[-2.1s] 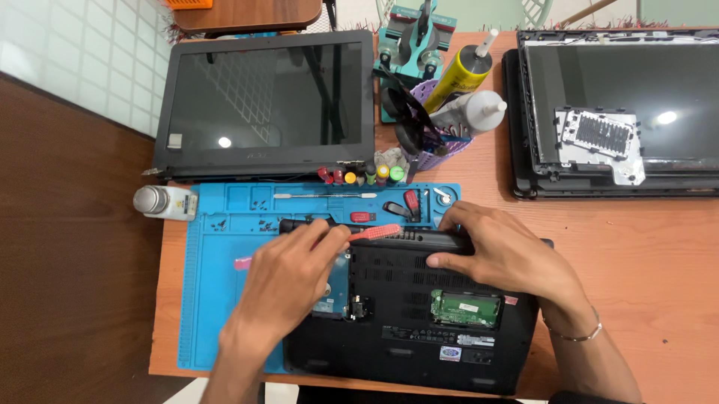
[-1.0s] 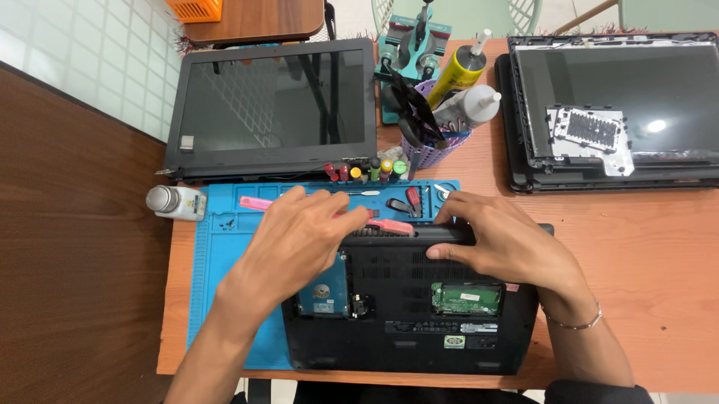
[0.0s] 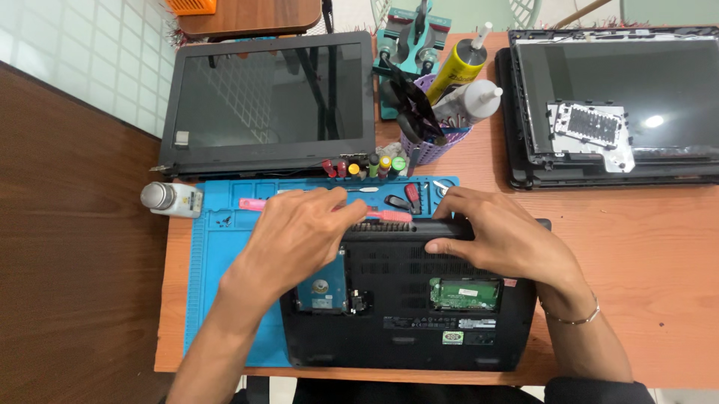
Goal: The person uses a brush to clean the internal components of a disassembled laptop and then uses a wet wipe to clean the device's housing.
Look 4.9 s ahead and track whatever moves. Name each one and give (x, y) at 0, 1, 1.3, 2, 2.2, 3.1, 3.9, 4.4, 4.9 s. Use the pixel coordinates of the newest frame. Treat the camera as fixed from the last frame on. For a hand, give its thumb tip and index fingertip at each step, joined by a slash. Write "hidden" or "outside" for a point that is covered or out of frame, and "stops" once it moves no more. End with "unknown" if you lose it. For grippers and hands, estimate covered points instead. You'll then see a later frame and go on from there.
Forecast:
pink toothbrush: (326, 211) (318, 213) (315, 212) (308, 219) (307, 215) (319, 219) (301, 226) (281, 229) (282, 226)
left hand: (339, 216)/(346, 213) (349, 215)/(335, 220) (342, 210)/(331, 217) (338, 219)/(326, 223) (333, 217)/(322, 221) (343, 222)/(336, 225) (331, 228)/(321, 228) (312, 225)/(296, 235) (294, 225)/(294, 231)

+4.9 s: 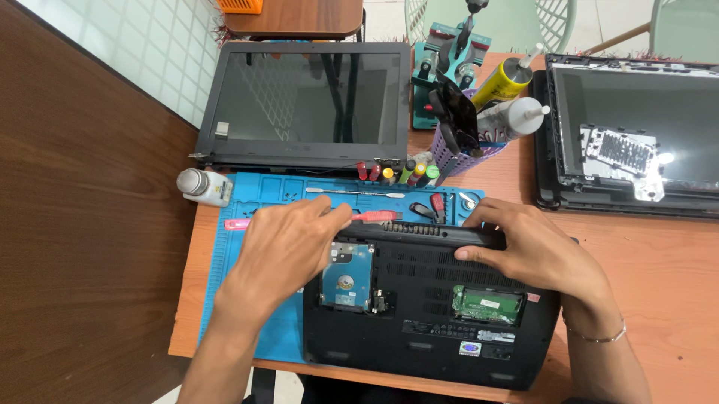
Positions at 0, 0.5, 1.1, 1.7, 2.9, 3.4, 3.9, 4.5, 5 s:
pink toothbrush: (312, 220) (312, 227) (326, 225) (332, 224) (358, 225) (362, 224) (357, 240) (319, 247) (279, 243)
left hand: (324, 220)/(324, 226) (341, 229)/(328, 233) (355, 226)/(342, 230) (361, 225)/(347, 229) (390, 231)/(382, 228) (389, 227)/(379, 228) (369, 244)/(381, 237) (335, 246)/(341, 244) (303, 238)/(302, 233)

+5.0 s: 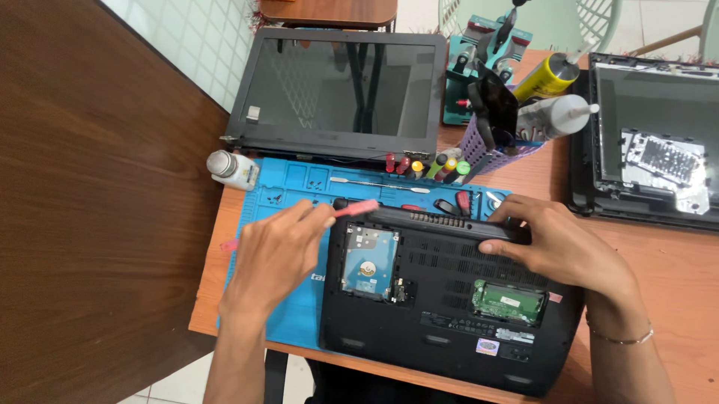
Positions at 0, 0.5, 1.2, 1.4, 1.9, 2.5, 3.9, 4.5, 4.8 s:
pink toothbrush: (300, 226) (304, 229) (310, 235) (295, 247) (290, 273) (282, 309) (342, 301) (350, 295) (350, 289)
left hand: (324, 222)/(323, 218) (324, 224)/(324, 224) (330, 229)/(330, 229) (318, 242)/(314, 241) (310, 265)/(307, 261) (308, 298)/(302, 300) (366, 298)/(364, 291) (373, 291)/(372, 281) (372, 288)/(363, 288)

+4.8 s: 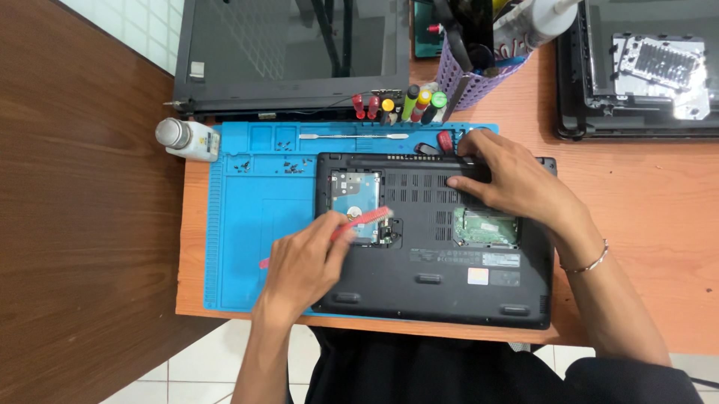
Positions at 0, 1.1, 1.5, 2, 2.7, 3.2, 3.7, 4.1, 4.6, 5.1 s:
pink toothbrush: (326, 237) (356, 253) (276, 220) (280, 228) stops
left hand: (348, 233)/(341, 234) (365, 247)/(377, 235) (284, 222)/(277, 199) (363, 246)/(368, 233) (372, 248)/(381, 235) (372, 247)/(379, 233) (375, 251)/(378, 232) (378, 253)/(376, 237) (371, 246)/(379, 229) (383, 255)/(374, 245)
right hand: (450, 182)/(466, 155) (407, 255)/(387, 236) (411, 254)/(389, 238) (412, 261)/(385, 231) (413, 261)/(394, 245) stops

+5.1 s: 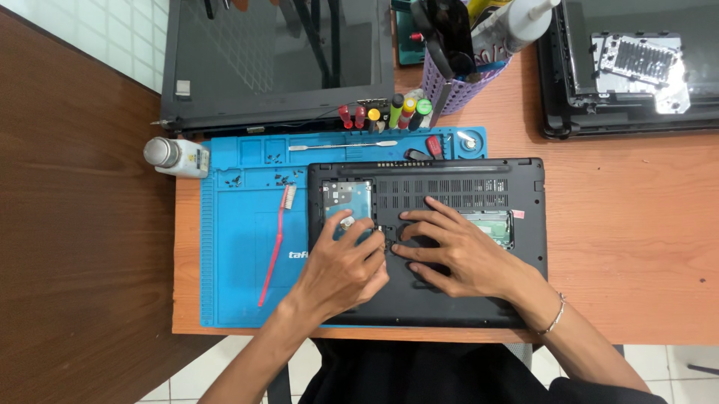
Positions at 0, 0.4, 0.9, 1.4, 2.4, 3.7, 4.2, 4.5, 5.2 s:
pink toothbrush: (277, 244) (277, 244) (277, 244) (277, 244) (277, 244) (340, 267) (340, 265) (338, 267) (280, 271)
left hand: (383, 266)/(374, 256) (380, 265)/(380, 246) (381, 259)/(379, 239) (385, 260)/(381, 237) (378, 276)/(377, 246) (308, 286)/(334, 255) (316, 284)/(333, 254) (305, 281)/(332, 258) (254, 282)/(278, 263)
right hand: (418, 271)/(397, 255) (418, 270)/(397, 253) (417, 272)/(396, 253) (417, 272)/(396, 251) (413, 268)/(391, 237) (424, 269)/(409, 248) stops

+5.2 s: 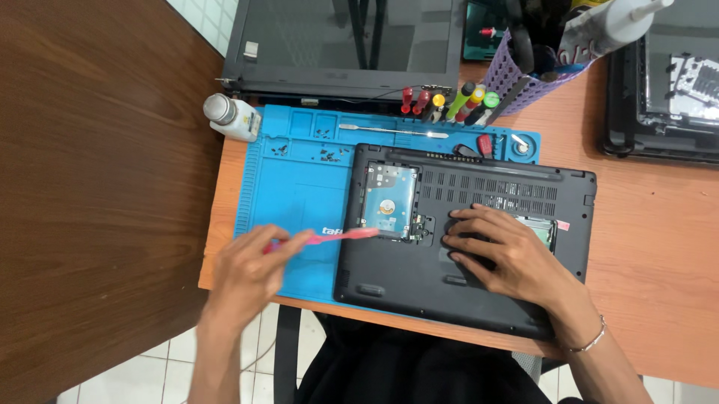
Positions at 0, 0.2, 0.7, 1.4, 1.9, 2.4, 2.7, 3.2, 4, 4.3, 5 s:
pink toothbrush: (313, 240) (312, 239) (327, 230) (320, 190) (362, 198) (362, 231) (376, 248) (430, 247) (467, 223) (485, 226) (527, 230)
left hand: (283, 247)/(310, 233) (294, 246)/(317, 232) (307, 241)/(328, 224) (308, 205)/(326, 188) (337, 207)/(362, 191) (329, 239)/(360, 221) (342, 258)/(371, 239) (390, 255)/(418, 235) (417, 229)/(455, 214) (431, 230)/(474, 215) (470, 230)/(512, 219)
right hand: (458, 259)/(448, 242) (459, 261)/(450, 243) (458, 261)/(449, 243) (458, 261)/(450, 242) (460, 261)/(454, 244) (472, 268)/(463, 242) (496, 275)/(502, 231) (540, 287)/(566, 231) (544, 291)/(573, 237) (551, 286)/(584, 238) (552, 286)/(592, 235)

